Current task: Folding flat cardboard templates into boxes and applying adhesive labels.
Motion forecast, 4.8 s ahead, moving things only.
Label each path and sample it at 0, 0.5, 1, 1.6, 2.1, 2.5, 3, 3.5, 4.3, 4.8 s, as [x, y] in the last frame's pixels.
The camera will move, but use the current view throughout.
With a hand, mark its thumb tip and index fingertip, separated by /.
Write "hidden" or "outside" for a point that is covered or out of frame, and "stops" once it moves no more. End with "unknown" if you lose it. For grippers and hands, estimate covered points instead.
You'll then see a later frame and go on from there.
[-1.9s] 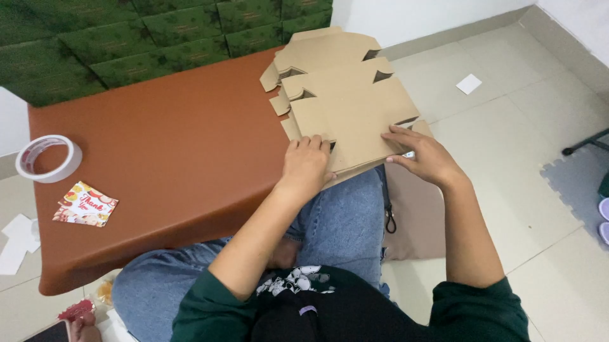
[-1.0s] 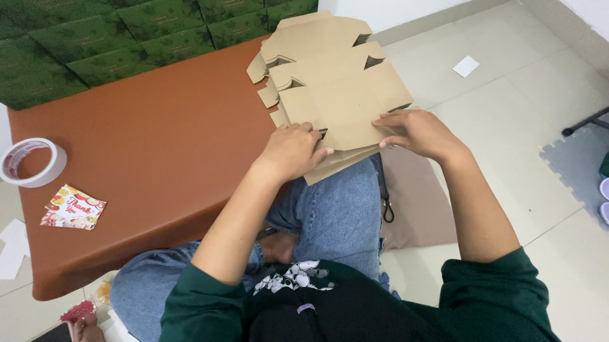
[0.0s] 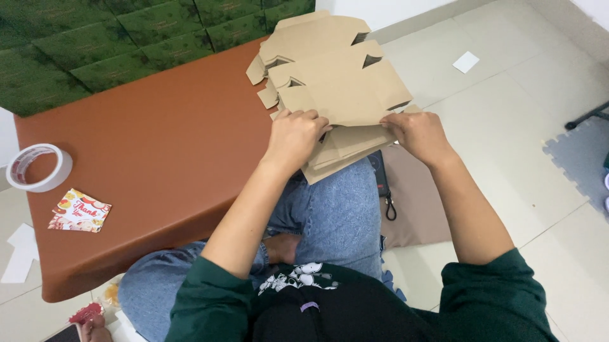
green and brown cardboard box template: [331, 82] [316, 87] [207, 144] [175, 154] [183, 150] [181, 152] [184, 179] [195, 181] [190, 175] [198, 169]
left hand: [329, 126]/[325, 127] [297, 144]/[300, 136] [185, 228]/[192, 220] [154, 220]/[150, 204] [121, 217]/[121, 187] [185, 222]/[162, 195] [149, 284]/[159, 253] [142, 203]/[106, 181] [129, 212]/[94, 191] [184, 210]/[174, 182]
right hand: [393, 123]/[385, 123] [384, 131]/[378, 126] [279, 187]/[266, 187] [245, 193]/[230, 174] [154, 265]/[146, 209] [239, 221]/[237, 175] [292, 215]/[273, 206] [253, 174]/[253, 137] [157, 227]/[145, 191] [232, 193]/[244, 146]

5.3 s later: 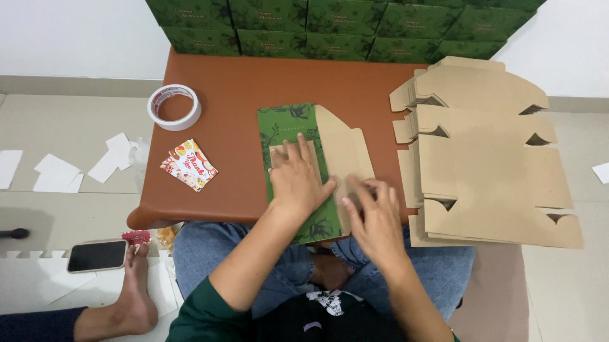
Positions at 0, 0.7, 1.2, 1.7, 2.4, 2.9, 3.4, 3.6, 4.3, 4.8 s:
green and brown cardboard box template: [314, 171] [316, 169] [308, 169] [320, 165] [291, 173] [282, 170] [286, 171] [282, 171] [312, 109] [311, 107]
left hand: [335, 180]/[297, 137] [327, 179]/[322, 150] [325, 181]/[328, 171] [312, 180]/[304, 165] [269, 197]/[258, 168] [270, 199]/[246, 165] [272, 198]/[247, 164] [271, 197]/[247, 164] [308, 193]/[306, 164] [286, 145]/[289, 122]
right hand: [345, 200]/[350, 181] [334, 161]/[345, 141] [349, 205]/[355, 180] [376, 171]/[378, 171] [346, 155]/[340, 139] [283, 183]/[295, 151] [287, 147]/[316, 119] [281, 211]/[319, 155] [364, 71]/[376, 51] [360, 153]/[355, 138]

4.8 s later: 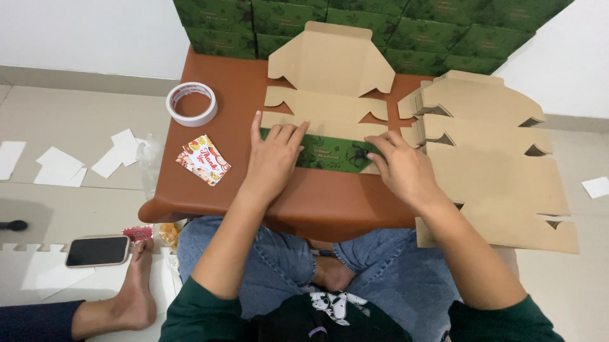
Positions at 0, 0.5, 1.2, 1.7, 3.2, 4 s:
green and brown cardboard box template: [327, 109] [322, 130] [325, 121] [323, 122] [316, 120] [313, 122]
left hand: [300, 145]/[305, 123] [301, 213]/[309, 211] [343, 214]/[342, 191] [341, 195]/[336, 193] [342, 196]/[334, 165] [343, 197]/[334, 165]
right hand: [373, 156]/[368, 142] [385, 208]/[378, 201] [350, 221]/[347, 198] [357, 190]/[370, 178] [343, 134]/[351, 110] [320, 115]/[338, 99]

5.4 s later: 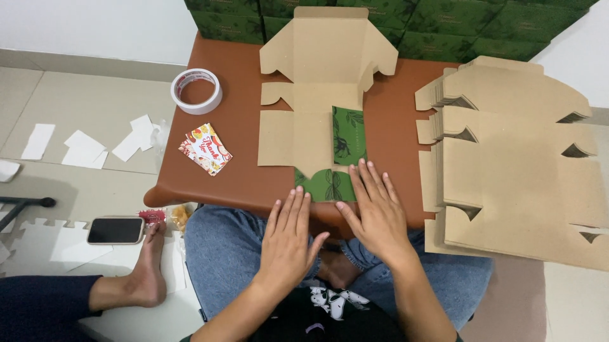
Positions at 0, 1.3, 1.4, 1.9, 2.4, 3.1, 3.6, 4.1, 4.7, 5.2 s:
green and brown cardboard box template: [325, 114] [329, 112] [330, 111] [329, 110] [328, 109] [329, 108] [330, 109] [331, 108] [325, 135] [326, 133]
left hand: [328, 234]/[305, 195] [312, 191]/[304, 163] [312, 189]/[305, 160] [316, 139]/[306, 115] [315, 138]/[307, 108] [320, 129]/[304, 94] [323, 114]/[310, 91] [320, 114]/[309, 86] [321, 133]/[311, 103] [314, 132]/[292, 112]
right hand: [338, 203]/[355, 167] [323, 191]/[340, 158] [323, 192]/[339, 158] [323, 192]/[338, 157] [322, 192]/[339, 157] [322, 190]/[338, 157] [323, 197]/[338, 164] [331, 197]/[336, 174] [330, 231]/[339, 205] [377, 153]/[375, 153]

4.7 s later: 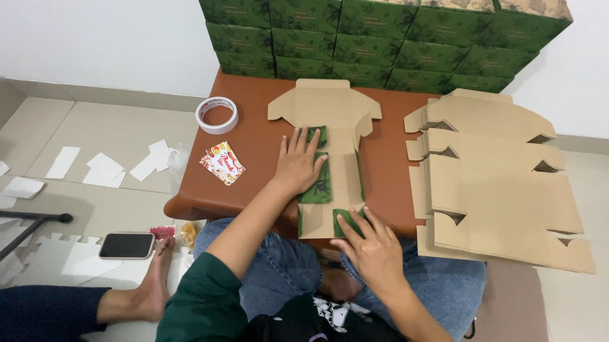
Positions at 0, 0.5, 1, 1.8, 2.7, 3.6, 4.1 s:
green and brown cardboard box template: [328, 157] [329, 155] [333, 171] [332, 175] [329, 174] [329, 160] [332, 160]
left hand: [324, 156]/[315, 131] [317, 155]/[298, 138] [321, 166]/[304, 149] [321, 168]/[312, 121] [311, 150]/[295, 105] [287, 168]/[255, 131] [307, 173]/[311, 169]
right hand: [334, 241]/[342, 218] [374, 170]/[373, 171] [372, 146]/[372, 144] [335, 166]/[350, 149] [336, 167]/[352, 145] [381, 123]/[389, 93] [331, 247]/[339, 226]

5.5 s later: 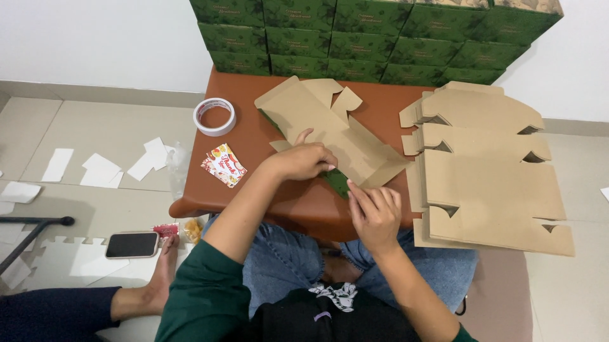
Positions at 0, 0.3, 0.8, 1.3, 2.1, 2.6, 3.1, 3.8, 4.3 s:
green and brown cardboard box template: [328, 138] [328, 136] [325, 136] [327, 136] [317, 139] [315, 141] [319, 142] [319, 166] [323, 159]
left hand: [330, 167]/[332, 170] [329, 166]/[331, 169] [331, 168]/[333, 171] [335, 174]/[337, 178] [339, 175]/[342, 181] [334, 192]/[338, 191] [284, 175]/[292, 171] [326, 257]/[326, 253] [307, 222]/[308, 218]
right hand: [352, 191]/[350, 184] [350, 191]/[347, 185] [351, 191]/[348, 186] [347, 194]/[345, 190] [347, 193]/[341, 189] [384, 184]/[375, 176] [382, 202]/[380, 201] [360, 213]/[347, 208] [325, 201]/[330, 201]

